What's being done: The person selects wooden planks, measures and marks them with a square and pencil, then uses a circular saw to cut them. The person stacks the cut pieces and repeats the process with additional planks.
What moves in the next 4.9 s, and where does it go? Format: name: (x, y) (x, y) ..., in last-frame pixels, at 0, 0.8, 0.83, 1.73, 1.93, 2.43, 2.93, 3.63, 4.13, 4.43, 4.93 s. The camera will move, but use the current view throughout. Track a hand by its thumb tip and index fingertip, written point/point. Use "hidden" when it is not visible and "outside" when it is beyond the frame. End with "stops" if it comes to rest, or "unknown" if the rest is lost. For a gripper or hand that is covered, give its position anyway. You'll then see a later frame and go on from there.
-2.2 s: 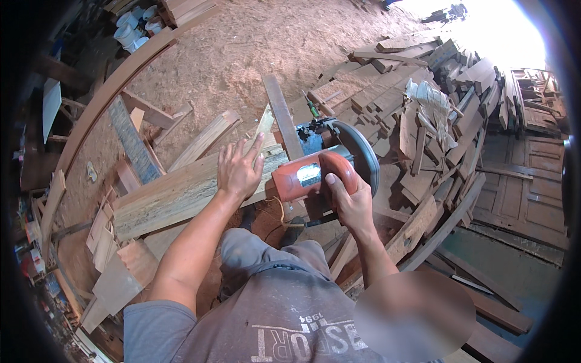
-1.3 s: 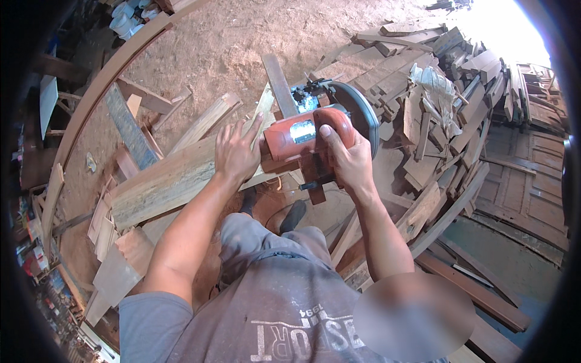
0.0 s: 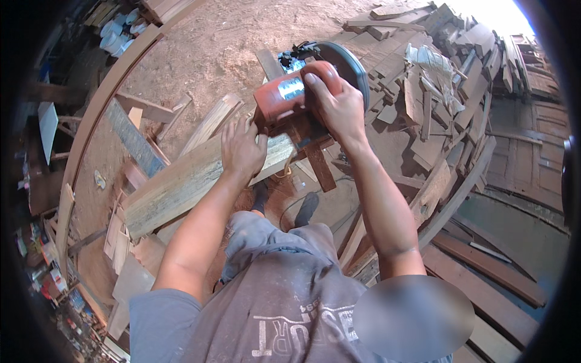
red circular saw: (310, 93) (332, 200) (328, 200) (326, 187) stops
braced wooden T-shaped saw guide: (271, 73) (289, 129) (288, 130) (261, 134) (284, 118) (294, 117) (361, 167) (413, 201) (431, 213) stops
wide pale plank with gray streaks: (195, 180) (195, 180) (195, 180) (195, 180) (195, 180) (195, 180) (195, 180) (195, 180) (195, 180) (229, 174) (224, 172)
left hand: (264, 132)/(257, 120) (250, 132)/(248, 110) (248, 133)/(246, 111) (240, 148)/(234, 123) (249, 141)/(245, 117) (257, 133)/(251, 111) (245, 119)/(237, 103) (260, 123)/(243, 106) (268, 128)/(250, 110) stops
right hand: (311, 78)/(313, 75) (337, 192)/(338, 195) (333, 192)/(335, 195) (310, 141)/(306, 138) (327, 100)/(316, 89) (333, 161)/(319, 167) (378, 189)/(369, 182) (413, 227)/(408, 230) (412, 203)/(413, 202) (362, 126)/(360, 125) (329, 119)/(328, 118)

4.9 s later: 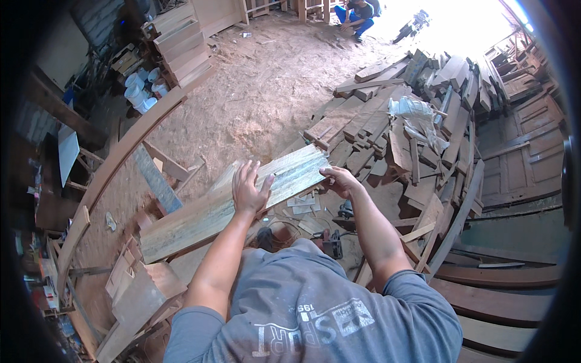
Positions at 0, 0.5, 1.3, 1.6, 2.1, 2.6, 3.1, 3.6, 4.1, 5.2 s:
wide pale plank with gray streaks: (236, 201) (235, 203) (232, 203) (234, 207) (241, 202) (179, 146) (163, 46) (241, 101) (254, 168) (241, 151)
left hand: (273, 177)/(257, 163) (272, 179)/(256, 166) (222, 230)/(223, 233) (216, 232)/(221, 238) (216, 220)/(222, 222) (157, 169)/(151, 163) (160, 90)/(131, 94) (245, 142)/(229, 129) (285, 173)/(283, 168) (255, 236)/(232, 230)
right hand: (321, 170)/(321, 171) (320, 171)/(316, 171) (319, 168)/(318, 167) (326, 166)/(325, 165) (334, 178)/(331, 175) (318, 195)/(307, 189) (269, 159)/(262, 149) (277, 66)/(295, 71) (324, 138)/(324, 137) (280, 96)/(287, 91)

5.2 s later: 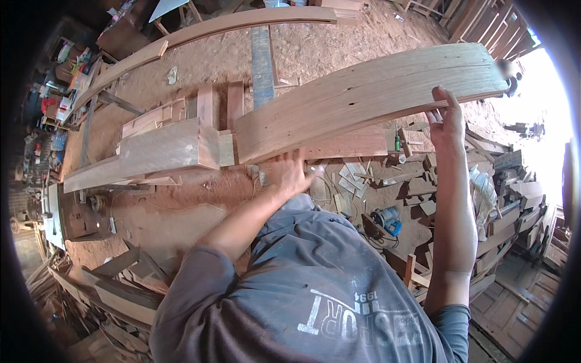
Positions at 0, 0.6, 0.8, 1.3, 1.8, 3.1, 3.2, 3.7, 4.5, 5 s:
wide pale plank with gray streaks: (363, 98) (347, 129) (353, 133) (355, 135) (339, 132) (313, 133) (314, 133) (315, 132) (320, 135) (338, 135)
left hand: (321, 173)/(302, 152) (260, 156)/(257, 163) (258, 154)/(253, 161) (251, 154)/(247, 162) (254, 153)/(250, 160) (238, 158)/(235, 159) (238, 158)/(235, 159) (236, 158)/(229, 170) (227, 163)/(211, 170) (221, 160)/(204, 162)
right hand: (441, 89)/(442, 90) (419, 133)/(418, 136) (414, 141)/(411, 141) (413, 147)/(407, 149) (427, 149)/(420, 152) (415, 145)/(408, 148) (415, 145)/(408, 148) (416, 147)/(409, 152) (412, 148)/(406, 153) (406, 151)/(400, 151)

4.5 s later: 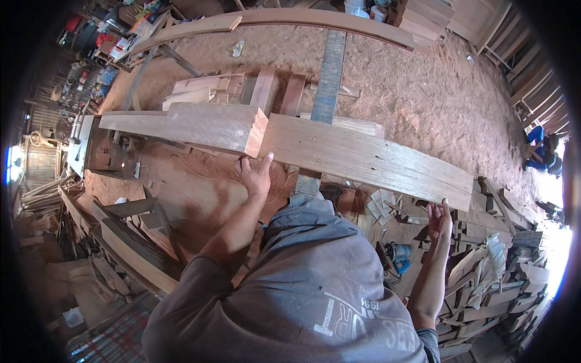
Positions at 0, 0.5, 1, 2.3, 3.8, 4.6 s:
wide pale plank with gray streaks: (368, 162) (383, 167) (393, 169) (375, 162) (419, 193) (419, 193)
left hand: (270, 156)/(252, 156) (266, 150)/(248, 146) (262, 145)/(242, 143) (263, 149)/(252, 150) (365, 225)/(360, 223) outside
right hand: (446, 199)/(439, 201) (440, 200)/(434, 197) (456, 204)/(448, 201) (466, 200)/(465, 199) (373, 320)/(369, 319) (306, 336)/(308, 342)

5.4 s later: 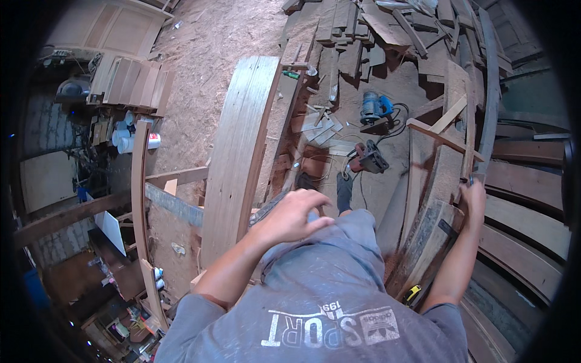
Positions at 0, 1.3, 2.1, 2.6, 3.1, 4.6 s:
metal try square with black handle: (443, 229) (456, 178) (259, 163) (260, 166) (259, 165) (252, 167)
black pencil: (470, 182) (503, 160) (345, 181) (318, 173) (300, 161) (281, 158)
left hand: (329, 218)/(325, 202) (286, 197)/(278, 180) (242, 187)/(240, 183) (247, 176)/(241, 172) stops
right hand: (464, 187)/(470, 185) (482, 172)/(482, 163) (333, 163)/(322, 176) (313, 159)/(303, 174) (283, 163)/(278, 159) (264, 160)/(261, 155)

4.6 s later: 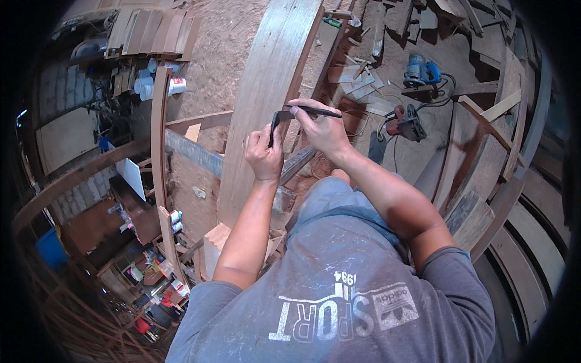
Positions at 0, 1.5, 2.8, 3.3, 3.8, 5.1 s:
braced wooden T-shaped saw guide: (497, 113) (497, 113) (497, 113) (497, 113) (497, 113) (396, 66)
metal try square with black handle: (281, 117) (274, 103) (273, 102) (346, 139) (471, 213) hidden
black pencil: (315, 111) (350, 114) (307, 106) (416, 173) (456, 250) hidden
left hand: (276, 129)/(272, 123) (293, 137)/(290, 121) (293, 135)/(289, 121) (332, 180)/(326, 157) (402, 161)/(408, 135) (243, 133)/(239, 128)
right hand: (295, 111)/(292, 105) (326, 116)/(322, 108) (296, 113)/(295, 107) (393, 165)/(415, 143) (463, 245)/(470, 245) (448, 119)/(452, 77)

